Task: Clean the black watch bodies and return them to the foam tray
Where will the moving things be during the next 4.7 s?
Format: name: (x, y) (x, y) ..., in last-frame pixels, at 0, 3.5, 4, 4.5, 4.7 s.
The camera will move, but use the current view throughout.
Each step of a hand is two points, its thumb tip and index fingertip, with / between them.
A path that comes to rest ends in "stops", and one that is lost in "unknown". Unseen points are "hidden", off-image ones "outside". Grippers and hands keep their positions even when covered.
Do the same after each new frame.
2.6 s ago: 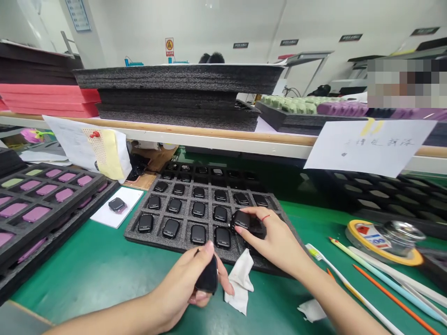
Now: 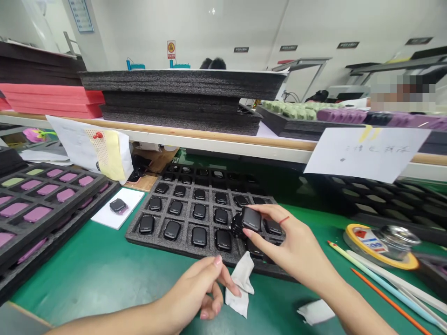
black watch body: hidden hidden hidden (218, 198) (223, 245)
black watch body: hidden hidden hidden (211, 198) (214, 243)
black watch body: hidden hidden hidden (203, 198) (204, 241)
right hand: (245, 229)/(246, 211) (229, 169)/(230, 165) (210, 173)/(210, 170) (206, 207)/(200, 186) (215, 252)/(203, 221)

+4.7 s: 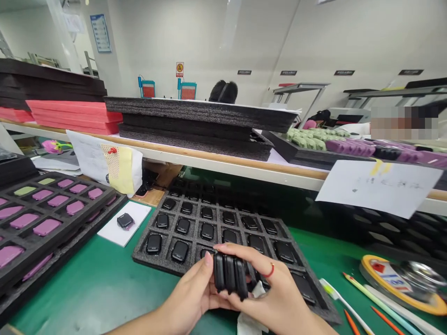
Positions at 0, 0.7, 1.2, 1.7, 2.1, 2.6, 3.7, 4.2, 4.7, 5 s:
black watch body: (240, 277) (257, 320) (260, 320) (256, 320) (259, 326) (256, 326) (257, 331) (263, 316) stops
black watch body: (230, 274) (245, 310) (249, 315) (244, 315) (247, 322) (244, 323) (246, 333) (251, 312) stops
black watch body: (219, 271) (233, 303) (235, 312) (231, 310) (233, 318) (231, 319) (233, 333) (237, 309) stops
left hand: (214, 250)/(236, 261) (264, 325)/(250, 300) outside/(260, 312) outside/(258, 310) outside/(263, 320) outside/(273, 316) outside/(276, 321) outside/(260, 306) outside/(258, 303) outside/(259, 308)
right hand: (229, 283)/(219, 249) (225, 323)/(225, 283) (225, 327)/(228, 278) (224, 314)/(228, 256) (226, 330)/(239, 257) outside/(241, 271) outside/(221, 253) (228, 333)/(249, 246) (229, 324)/(251, 242) (228, 323)/(250, 243)

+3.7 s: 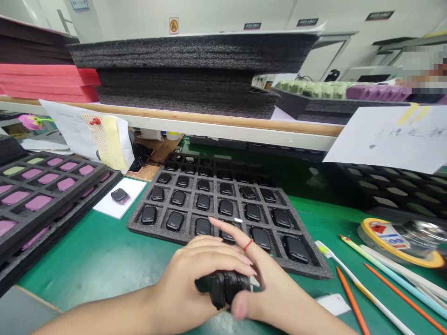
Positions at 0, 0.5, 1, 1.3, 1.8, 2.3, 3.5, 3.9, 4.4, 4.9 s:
black watch body: (242, 286) (249, 272) (248, 271) (248, 270) (246, 275) (239, 277) (231, 274) (223, 266) (224, 276) (222, 283)
black watch body: (230, 288) (237, 270) (236, 268) (236, 268) (234, 268) (227, 275) (219, 263) (206, 272) (205, 279) (206, 266)
black watch body: (218, 288) (223, 267) (223, 266) (222, 265) (221, 263) (215, 273) (209, 261) (194, 263) (195, 282) (195, 264)
clear protective film: hidden hidden hidden hidden hidden hidden hidden (227, 252) (249, 237) hidden
left hand: (252, 301)/(263, 276) (261, 320)/(249, 264) (258, 317)/(246, 262) (258, 319)/(247, 266) (245, 277)/(243, 257) (256, 309)/(250, 278) (244, 285)/(236, 237) (216, 235)/(231, 253) (210, 238)/(241, 262) (217, 255)/(231, 266)
right hand: (223, 309)/(211, 219) (213, 288)/(239, 207) (217, 280)/(241, 203) (215, 280)/(240, 204) (215, 278)/(233, 208) (217, 285)/(227, 227) (215, 276)/(221, 219) (239, 253)/(245, 265) (277, 265)/(269, 265) unknown

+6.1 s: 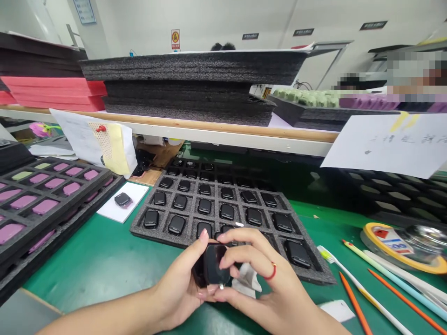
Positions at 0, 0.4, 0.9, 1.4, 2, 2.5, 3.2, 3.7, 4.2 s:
black watch body: (217, 264) (222, 272) (223, 275) (219, 274) (237, 240) (234, 252) (222, 240) stops
black watch body: (199, 271) (203, 279) (201, 280) (201, 281) (190, 241) (212, 258) (219, 274) stops
clear protective film: (218, 263) (239, 256) (254, 238) (221, 273) hidden hidden hidden hidden hidden
clear protective film: hidden hidden hidden hidden hidden (212, 258) (256, 229) (227, 267) (221, 273)
left hand: (208, 225)/(227, 258) (215, 232)/(237, 266) (215, 235)/(242, 268) (214, 237)/(230, 269) (214, 229)/(204, 238) (209, 223)/(229, 252) (214, 229)/(242, 265) (215, 231)/(236, 266) (216, 237)/(231, 264)
right hand: (218, 278)/(224, 263) (256, 245)/(258, 260) (273, 259)/(266, 260) unknown

